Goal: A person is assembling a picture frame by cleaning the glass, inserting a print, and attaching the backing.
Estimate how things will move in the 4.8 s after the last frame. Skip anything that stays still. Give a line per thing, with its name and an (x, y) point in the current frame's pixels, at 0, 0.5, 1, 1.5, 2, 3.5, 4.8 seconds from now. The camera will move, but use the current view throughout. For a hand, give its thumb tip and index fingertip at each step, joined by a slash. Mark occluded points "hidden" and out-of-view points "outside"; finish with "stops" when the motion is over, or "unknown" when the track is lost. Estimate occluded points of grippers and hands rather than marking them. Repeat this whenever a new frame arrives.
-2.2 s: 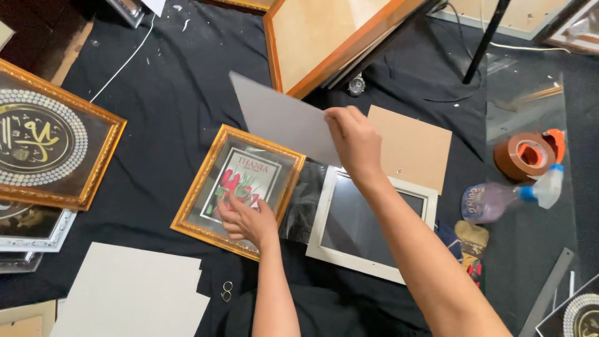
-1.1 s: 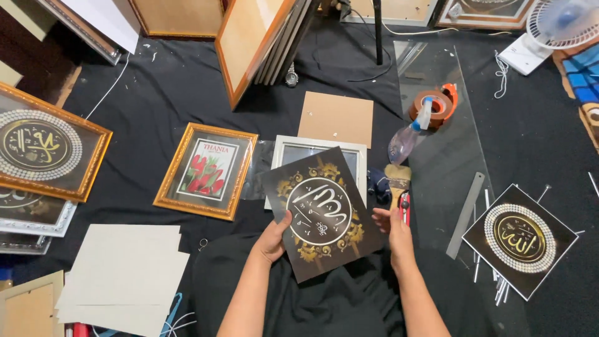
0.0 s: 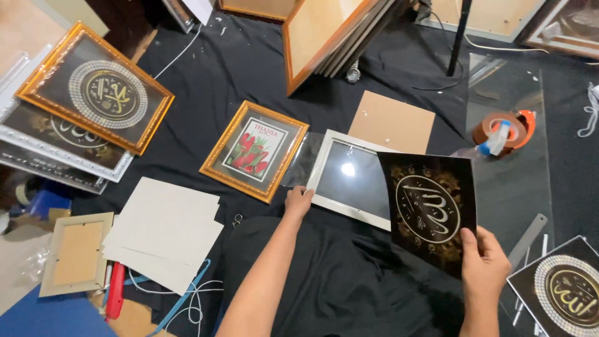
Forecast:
black calligraphy print with gold floral border: (428, 211) (419, 204) (384, 212) (390, 215) (398, 216) (386, 196) (378, 195)
white picture frame: (358, 181) (358, 179) (353, 178) (355, 182) (358, 183) (341, 166) (341, 166)
left hand: (312, 191)/(305, 190) (312, 196)/(303, 190) (311, 197)/(300, 190) (308, 195)/(294, 189) (305, 192)/(296, 187) (344, 211)/(329, 199) (333, 204)/(332, 195)
right hand: (467, 234)/(470, 230) (429, 235)/(427, 234) (409, 226)/(411, 223) (417, 230)/(416, 229) (423, 237)/(423, 233) (393, 231)/(399, 227) (396, 230)/(405, 230)

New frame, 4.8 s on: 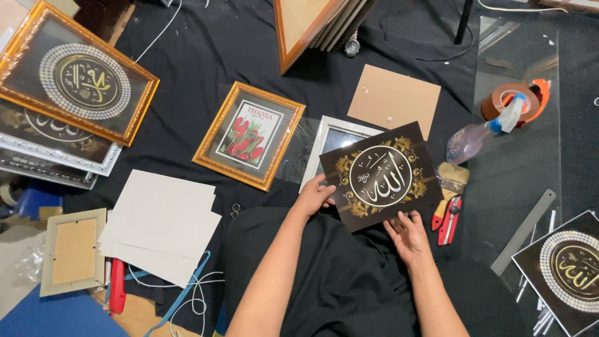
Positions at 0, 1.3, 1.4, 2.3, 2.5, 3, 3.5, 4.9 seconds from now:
black calligraphy print with gold floral border: (380, 176) (365, 179) (363, 178) (363, 173) (363, 171) (362, 168) stops
white picture frame: (342, 145) (342, 145) (342, 145) (363, 168) stops
left hand: (333, 188)/(331, 178) (323, 186)/(316, 179) (321, 185)/(313, 178) (327, 186)/(317, 172) (325, 189)/(315, 171) (328, 191)/(318, 169) (329, 193)/(321, 173) (315, 186)/(301, 182)
right hand: (400, 212)/(408, 211) (365, 212)/(354, 199) (360, 214)/(363, 199) (385, 211)/(405, 198) (387, 209)/(404, 198) (387, 206)/(404, 199) (386, 207)/(404, 199) (397, 209)/(412, 206)

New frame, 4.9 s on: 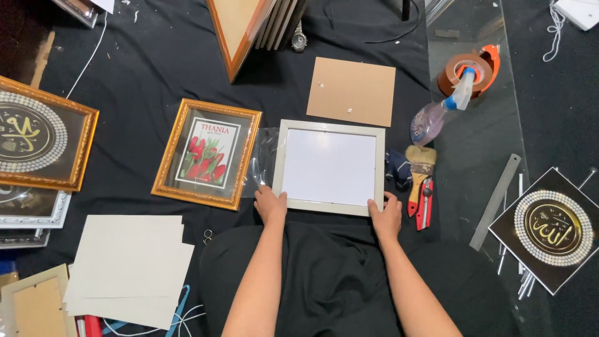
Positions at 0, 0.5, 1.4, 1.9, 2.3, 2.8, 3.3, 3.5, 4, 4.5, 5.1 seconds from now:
clear plastic sheet: (263, 161) (263, 161) (254, 158) (266, 152) (332, 167) (334, 163) (325, 162) stops
left hand: (284, 193)/(269, 192) (284, 192)/(270, 192) (232, 168)/(228, 171) (266, 159)/(242, 137) (351, 196)/(364, 176) (370, 216)/(376, 194) (368, 225)/(368, 205) (365, 217)/(354, 186) (366, 224)/(357, 198) (367, 221)/(369, 195) (369, 222)/(367, 196)
right hand: (371, 201)/(385, 194) (372, 198)/(384, 194) (372, 198)/(380, 193) (374, 200)/(381, 194) (384, 193)/(386, 189) (366, 182)/(360, 173) (363, 171)/(369, 153) (375, 168)/(377, 152) (337, 162)/(340, 143) (369, 150)/(375, 132) (365, 162)/(370, 147)

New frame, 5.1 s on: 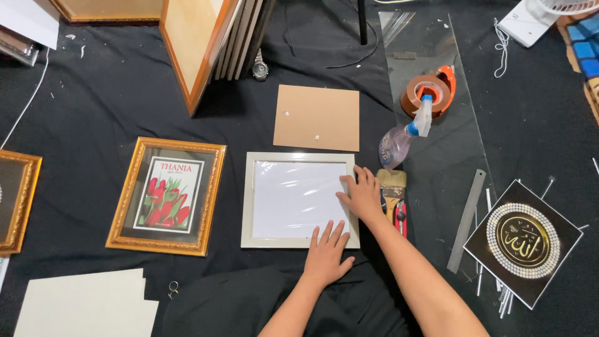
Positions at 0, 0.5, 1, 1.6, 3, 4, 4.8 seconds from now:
clear plastic sheet: (299, 199) (310, 206) (310, 206) (310, 206) (310, 206) (310, 206) hidden
brown backing board: (317, 118) (317, 118) (317, 113) (320, 169) (236, 197) (270, 197) (302, 200)
left hand: (350, 259)/(345, 232) (352, 256)/(345, 231) (353, 254)/(345, 230) (308, 252)/(303, 245) (193, 197)/(184, 196) (229, 196)/(222, 195) (262, 198)/(254, 197)
right hand: (340, 194)/(344, 178) (337, 144)/(364, 143) (344, 137)/(352, 140) (366, 204)/(360, 204) (349, 237)/(345, 221) (352, 235)/(347, 222) (343, 234)/(344, 220)

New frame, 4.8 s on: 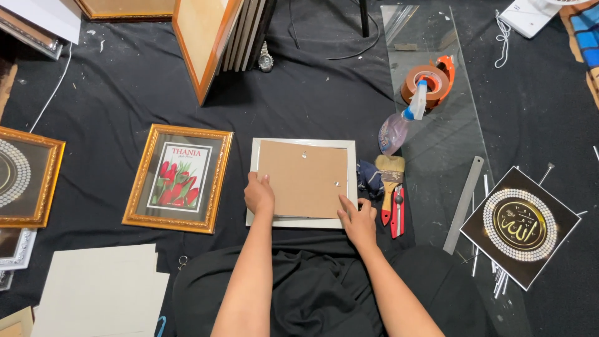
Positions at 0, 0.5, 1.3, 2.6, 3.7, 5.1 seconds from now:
black calligraphy print with gold floral border: hidden hidden hidden hidden (326, 182) (378, 160)
white picture frame: (302, 183) (302, 183) (302, 183) (314, 180) (328, 183) (386, 154)
left hand: (265, 177)/(258, 176) (266, 185)/(253, 178) (265, 186)/(258, 174) (272, 212)/(262, 210) (274, 206)/(267, 206) (286, 215)/(282, 212)
right hand: (339, 209)/(341, 197) (339, 211)/(342, 198) (340, 211)/(343, 197) (297, 235)/(299, 202) (356, 210)/(354, 198) (394, 187)/(408, 180)

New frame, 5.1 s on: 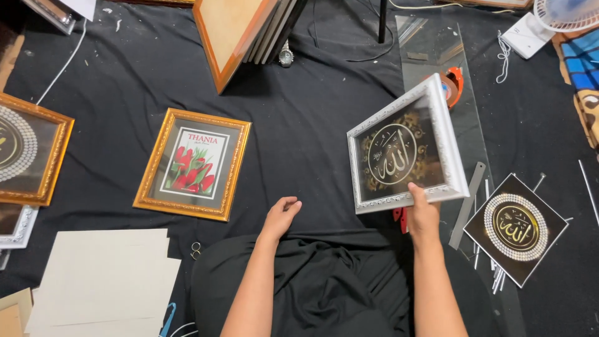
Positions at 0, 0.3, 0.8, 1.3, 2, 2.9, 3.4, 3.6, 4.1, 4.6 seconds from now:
black calligraphy print with gold floral border: (394, 154) (402, 157) (373, 148) hidden hidden hidden hidden hidden hidden hidden
white picture frame: (402, 150) (411, 155) (379, 143) (301, 155) (307, 165) (317, 169) stops
brown backing board: hidden hidden hidden (303, 157) (308, 164) (317, 169) stops
left hand: (301, 204)/(295, 201) (301, 205)/(295, 201) (301, 202)/(296, 199) (278, 188)/(272, 175) (272, 201)/(256, 190) (282, 216)/(264, 197) (289, 182)/(266, 168) (281, 212)/(262, 199) (271, 195)/(247, 188) (271, 201)/(253, 187)
right hand: (411, 180)/(421, 174) (420, 182)/(433, 182) (372, 181)/(384, 183) (292, 200)/(284, 168) (359, 200)/(367, 195) (362, 199)/(369, 194) (376, 214)/(371, 198) (397, 173)/(394, 166) (379, 179)/(381, 159) (384, 173)/(388, 165)

